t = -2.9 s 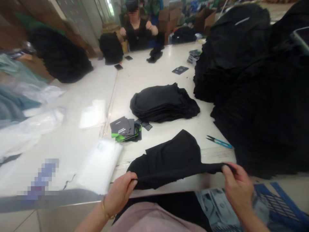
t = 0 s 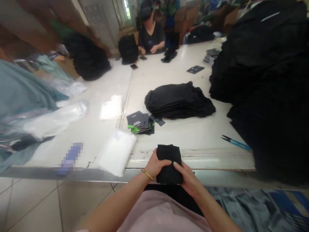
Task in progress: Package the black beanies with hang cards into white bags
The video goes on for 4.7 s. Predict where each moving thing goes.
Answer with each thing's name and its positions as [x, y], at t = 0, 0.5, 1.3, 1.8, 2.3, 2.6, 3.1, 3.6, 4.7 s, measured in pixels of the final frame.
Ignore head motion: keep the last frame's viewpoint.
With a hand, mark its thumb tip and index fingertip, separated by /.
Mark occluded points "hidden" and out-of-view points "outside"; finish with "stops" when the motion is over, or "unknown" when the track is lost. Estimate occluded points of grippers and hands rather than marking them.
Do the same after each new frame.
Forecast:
black beanie: [169, 164] [173, 160] [185, 161] [182, 160] [172, 168] [172, 167] [173, 168] [174, 168] [172, 184]
black and green hang card: [136, 119] [139, 121] [178, 151] [178, 152] [168, 160] [166, 161] [166, 161] [168, 162] [172, 178]
small black tag: hidden hidden [158, 121] [166, 133] [172, 164] [172, 163] [171, 162] [172, 163] [175, 175]
left hand: [173, 163]/[167, 149] [141, 122]/[130, 113] [162, 125]/[164, 119] [166, 137]/[167, 130] [129, 148]/[129, 144] [125, 143]/[126, 143] [126, 143]/[127, 145] [122, 148]/[121, 147] unknown
right hand: [176, 160]/[170, 156] [174, 159]/[172, 156] [187, 154]/[185, 150] [185, 154]/[184, 149] [174, 160]/[173, 156] [174, 160]/[173, 155] [175, 160]/[173, 155] [176, 161]/[173, 156] [178, 171]/[172, 168]

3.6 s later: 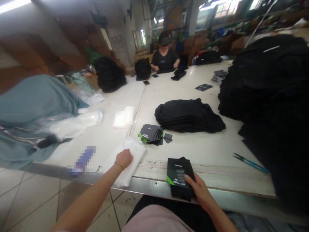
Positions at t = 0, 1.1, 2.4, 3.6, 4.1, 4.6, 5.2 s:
black beanie: [182, 182] [181, 197] hidden hidden hidden hidden hidden
black and green hang card: [177, 173] [182, 187] hidden hidden hidden hidden hidden
small black tag: [181, 176] [184, 188] hidden hidden hidden hidden hidden
white plastic bag: [127, 159] hidden [179, 167] [165, 169] hidden hidden hidden
right hand: [185, 173]/[182, 169] [187, 183]/[181, 180] [193, 169]/[184, 166] [179, 175]/[181, 182] unknown

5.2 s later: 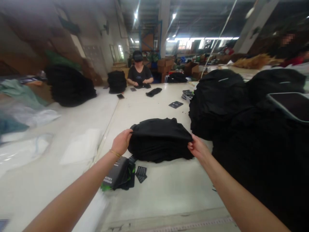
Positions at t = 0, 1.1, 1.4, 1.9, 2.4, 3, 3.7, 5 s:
black beanie: [161, 133] outside outside outside [179, 231] [180, 222] outside outside
black and green hang card: hidden [113, 174] [113, 174] [113, 174] [113, 174] [113, 174] [113, 174] outside
left hand: [131, 134]/[133, 132] outside [118, 225]/[116, 226] [120, 223]/[120, 215] [154, 224]/[159, 229] [166, 223]/[174, 211] outside/[149, 214] [159, 224]/[154, 219]
right hand: [190, 132]/[192, 133] outside [199, 198]/[201, 185] outside/[180, 211] outside outside outside [167, 231]/[166, 220]

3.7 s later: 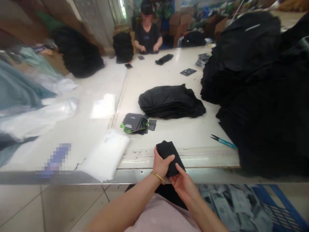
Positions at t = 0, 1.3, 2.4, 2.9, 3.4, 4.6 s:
black beanie: [170, 158] [170, 155] [167, 164] [168, 161] [159, 167] hidden
black and green hang card: [132, 121] [169, 152] [167, 158] [168, 161] [165, 157] hidden
small black tag: [153, 122] [153, 122] [170, 159] [170, 161] [168, 161] hidden
white plastic bag: [104, 155] [104, 155] [104, 155] [106, 153] hidden [156, 152]
left hand: [171, 155]/[159, 146] [167, 149]/[163, 149] [120, 146]/[121, 142] [112, 147]/[114, 144] unknown
right hand: [178, 163]/[177, 162] [173, 151]/[172, 149] [170, 158]/[171, 155] [171, 159]/[171, 156] [167, 160]/[163, 161] [166, 158]/[159, 155]

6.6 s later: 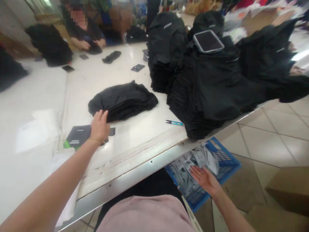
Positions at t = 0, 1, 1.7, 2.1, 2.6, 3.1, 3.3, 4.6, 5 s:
black beanie: [122, 97] [118, 93] [121, 94] [121, 104] [135, 154] [133, 154] [139, 149] [142, 150] [119, 162]
left hand: [110, 123]/[108, 112] [98, 116]/[100, 115] [96, 107]/[98, 108] [86, 126]/[86, 123] [96, 171]/[97, 178] [99, 163]/[100, 158] [126, 150]/[132, 146] [136, 145]/[130, 143] [121, 159]/[121, 153]
right hand: [203, 166]/[197, 168] [143, 90]/[141, 89] [143, 101]/[142, 99] [159, 103]/[162, 100] [160, 127]/[161, 124] [139, 156]/[135, 146] [125, 179]/[114, 177] [144, 150]/[148, 147] [140, 152]/[137, 155]

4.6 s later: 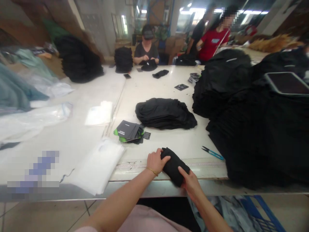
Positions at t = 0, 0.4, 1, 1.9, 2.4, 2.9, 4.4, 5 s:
black beanie: [174, 166] [155, 167] [160, 169] [162, 162] stops
bundle of small black tags: hidden hidden hidden [146, 96] [146, 99] [140, 116] [137, 163] [156, 170]
left hand: [169, 158]/[162, 153] [158, 165]/[155, 159] [156, 166]/[152, 156] unknown
right hand: [178, 167]/[179, 165] [174, 167]/[168, 168] [162, 163]/[160, 159] [161, 106]/[162, 103] [146, 98]/[147, 95] [145, 115]/[143, 116] [196, 149]/[200, 148] [165, 153]/[152, 157]

